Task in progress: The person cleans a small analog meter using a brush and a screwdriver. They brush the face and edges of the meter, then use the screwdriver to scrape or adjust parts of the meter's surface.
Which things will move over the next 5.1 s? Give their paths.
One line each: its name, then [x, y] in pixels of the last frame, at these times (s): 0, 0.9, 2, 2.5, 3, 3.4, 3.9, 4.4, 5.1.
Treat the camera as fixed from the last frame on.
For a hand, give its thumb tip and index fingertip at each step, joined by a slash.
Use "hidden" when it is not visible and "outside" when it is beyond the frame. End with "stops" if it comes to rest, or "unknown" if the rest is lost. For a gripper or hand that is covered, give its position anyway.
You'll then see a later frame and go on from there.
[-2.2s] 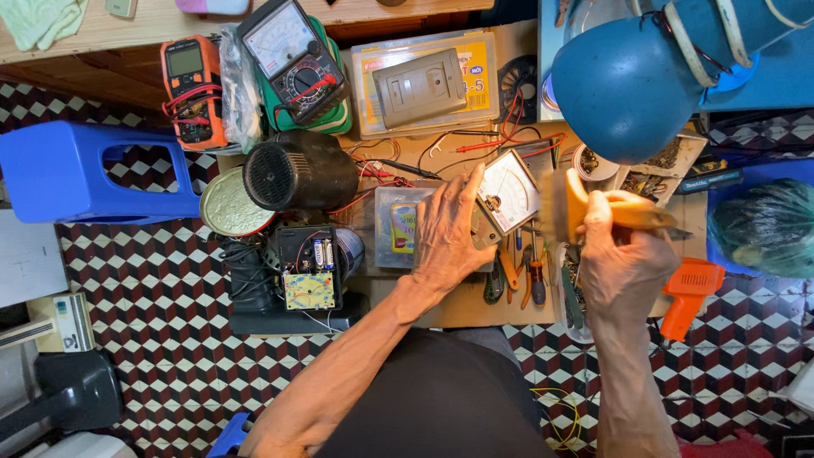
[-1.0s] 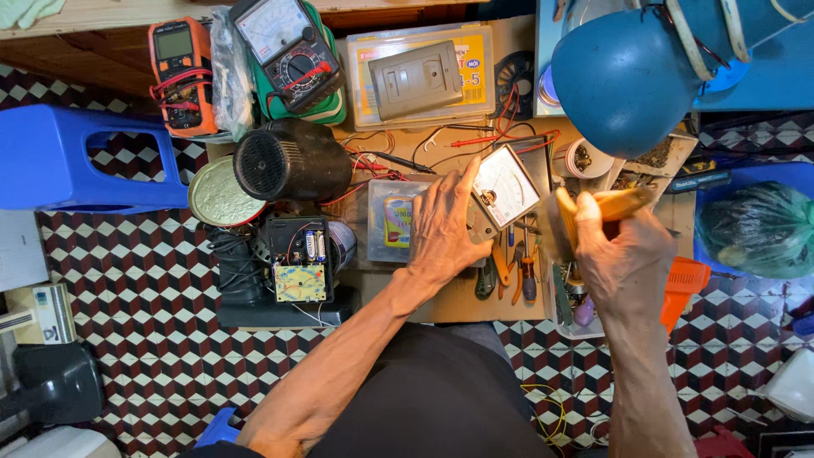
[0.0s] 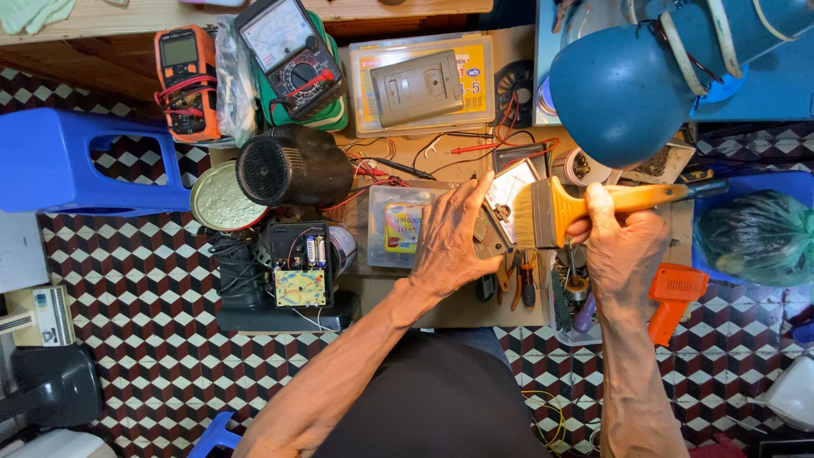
small grey analog meter with white dial: [504, 214] [504, 220] [502, 235] [502, 231] [492, 224] [493, 219] [494, 212] stops
wide paintbrush with yellow handle: [575, 209] [567, 209] [548, 187] [545, 187] [557, 227] [578, 234] [551, 268] [554, 257] [542, 264]
left hand: [497, 258]/[484, 175] [498, 264]/[489, 180] [497, 280]/[490, 192] [498, 275]/[488, 186] [489, 266]/[475, 181] [489, 261]/[477, 177] [499, 255]/[474, 168] [497, 255]/[480, 171] [497, 252]/[480, 173]
right hand: [595, 188]/[581, 198] [563, 199]/[570, 197] [551, 193]/[556, 180] [545, 191]/[552, 181] [555, 237]/[563, 219] [580, 238]/[579, 232] [555, 262]/[557, 257] [558, 251]/[559, 248] [538, 255]/[545, 252]

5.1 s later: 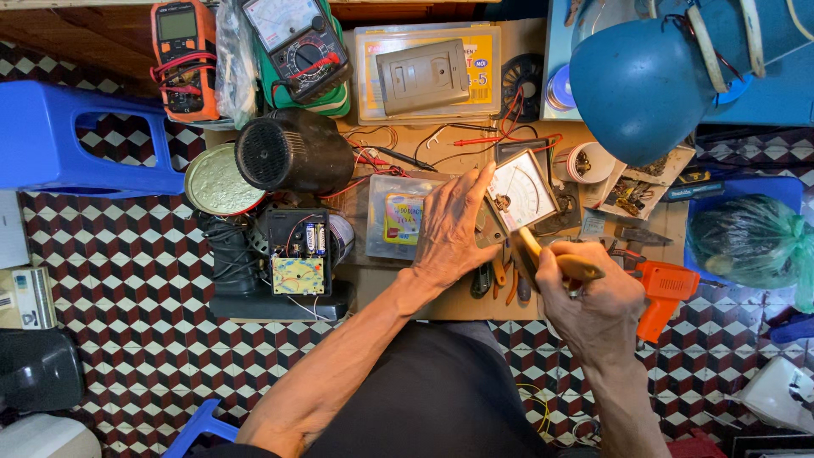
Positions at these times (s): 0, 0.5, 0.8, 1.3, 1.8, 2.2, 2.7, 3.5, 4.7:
small grey analog meter with white dial: [502, 204] [503, 203] [495, 199] [498, 202] [503, 203] [503, 198] [479, 188] [442, 175] [485, 205]
wide paintbrush with yellow handle: [547, 260] [529, 232] [569, 281] [546, 255] [539, 254] [533, 244] [531, 252] [497, 268] [467, 276]
left hand: [499, 247]/[488, 166] [499, 249]/[486, 162] [497, 244]/[474, 156] [503, 248]/[475, 155] [502, 249]/[485, 160] [503, 245]/[491, 160] [491, 233]/[451, 149] [455, 212]/[406, 153] [484, 256]/[483, 231]
right hand: [543, 250]/[550, 248] [532, 235]/[537, 225] [566, 265]/[570, 281] [567, 205]/[543, 214] [551, 208]/[545, 194] [550, 201]/[541, 183] [543, 202]/[528, 195] [508, 202]/[484, 202] [548, 188]/[487, 171]

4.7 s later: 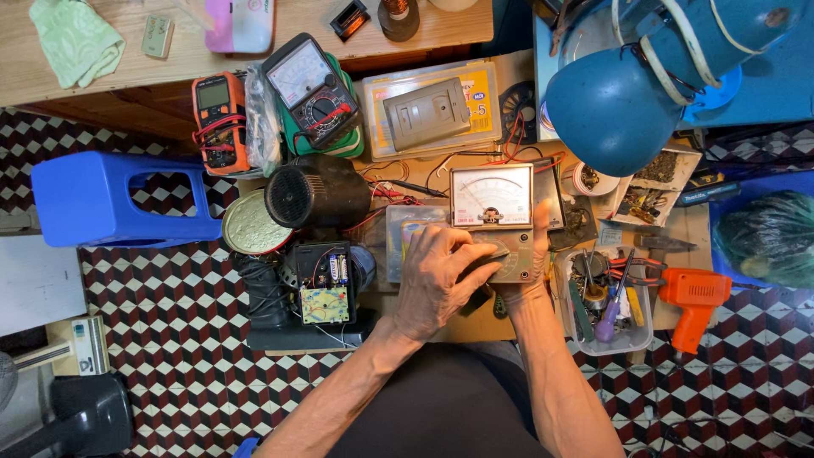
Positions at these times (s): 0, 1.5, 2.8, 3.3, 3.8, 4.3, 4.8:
small grey analog meter with white dial: [492, 223] [499, 239] [521, 224] [456, 213] [463, 198] [452, 215] [461, 222]
wide paintbrush with yellow handle: [483, 293] [487, 290] [488, 298] [587, 303] [576, 283] [562, 254] [547, 250]
left hand: [494, 271]/[491, 247] [428, 199]/[420, 172] [493, 200]/[520, 197] [438, 211]/[443, 172] [458, 224]/[422, 155] [460, 261]/[423, 168] [473, 257]/[443, 172]
right hand: [552, 202]/[493, 191] [550, 207]/[490, 197] [560, 205]/[494, 203] [591, 241]/[565, 250] [609, 230]/[571, 244] [592, 263]/[592, 245] [557, 249]/[556, 239]

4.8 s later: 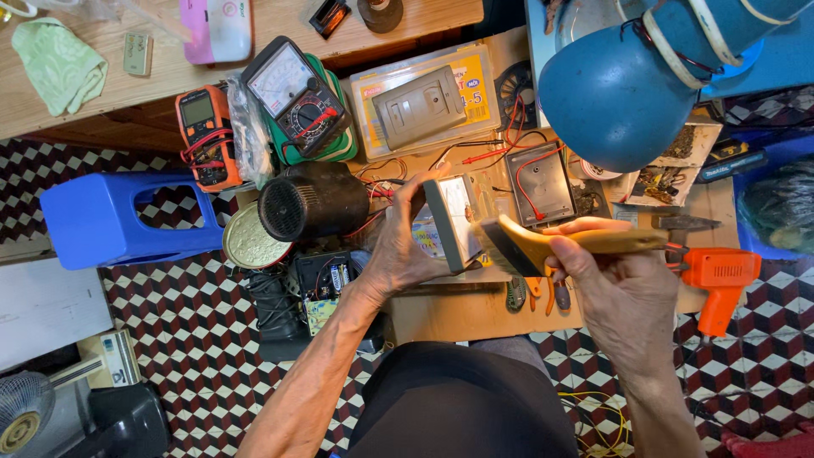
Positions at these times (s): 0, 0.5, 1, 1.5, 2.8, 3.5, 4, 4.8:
small grey analog meter with white dial: [459, 221] [463, 224] [466, 229] [467, 228] [471, 225] [469, 225] [472, 226] [476, 231]
wide paintbrush with yellow handle: [553, 247] [578, 235] [545, 214] [549, 221] [577, 236] [560, 277] [561, 262] [571, 272]
left hand: [475, 256]/[434, 170] [479, 268]/[439, 173] [479, 276]/[447, 178] [480, 272]/[451, 177] [485, 272]/[449, 173] [482, 270]/[444, 171] [485, 272]/[448, 179] [489, 276]/[456, 181]
right hand: [564, 246]/[562, 233] [579, 225]/[587, 216] [550, 205]/[553, 199] [555, 212]/[552, 211] [575, 219]/[570, 224] [565, 249]/[566, 250] [601, 238]/[581, 243] [598, 245]/[585, 248]

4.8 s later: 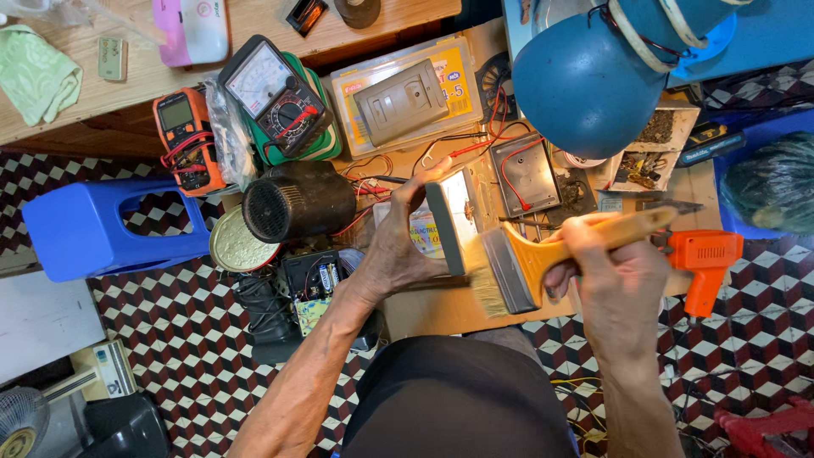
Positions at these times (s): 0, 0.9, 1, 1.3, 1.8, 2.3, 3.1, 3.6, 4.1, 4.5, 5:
small grey analog meter with white dial: [459, 221] [463, 237] [465, 240] [465, 244] [460, 245] [451, 246] [437, 259] [436, 263] [421, 237] [416, 239] [425, 234]
wide paintbrush with yellow handle: [553, 257] [620, 225] [615, 218] [608, 214] [576, 221] [544, 205] [538, 222] [531, 222] [571, 209] [561, 218] [536, 226]
left hand: [474, 265]/[436, 172] [449, 221]/[456, 182] [451, 218]/[457, 187] [448, 215]/[460, 190] [437, 209]/[459, 202] [414, 198]/[458, 205] [414, 229]/[446, 204] [423, 239]/[444, 198] [363, 196]/[447, 195] [357, 193]/[457, 196] [375, 186]/[444, 194]
right hand: [578, 229]/[567, 233] [668, 245]/[659, 233] [659, 234]/[651, 227] [644, 213]/[638, 202] [611, 242]/[607, 221] [567, 223]/[563, 200] [585, 180]/[571, 190] [607, 173]/[583, 186] [642, 188]/[610, 196] [626, 186]/[597, 199] [590, 188]/[571, 196]

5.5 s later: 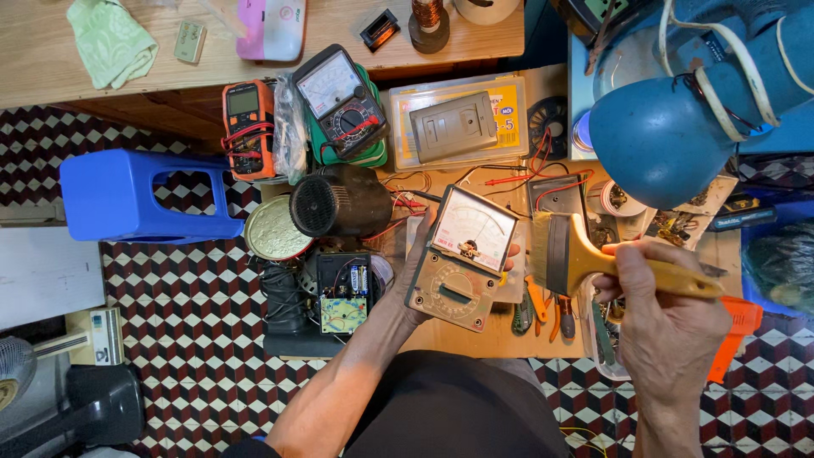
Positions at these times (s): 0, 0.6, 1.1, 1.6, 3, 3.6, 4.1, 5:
small grey analog meter with white dial: [463, 258] [469, 261] [473, 258] [472, 267] [470, 276] stops
wide paintbrush with yellow handle: [600, 263] [595, 262] [560, 287] [577, 297] [545, 240] [526, 207] [537, 199] [539, 285]
left hand: [426, 204]/[504, 223] [435, 207]/[510, 231] [444, 218]/[495, 230] [446, 243]/[490, 227] [447, 215]/[502, 230] [449, 214]/[504, 230] [450, 213]/[507, 236] [464, 248]/[468, 205]
right hand: [629, 254]/[625, 247] [612, 283]/[617, 264] [619, 264]/[604, 265] [637, 261]/[620, 274] [578, 248]/[576, 225] [533, 229]/[532, 209] [536, 230]/[541, 213] [522, 257]/[537, 272]

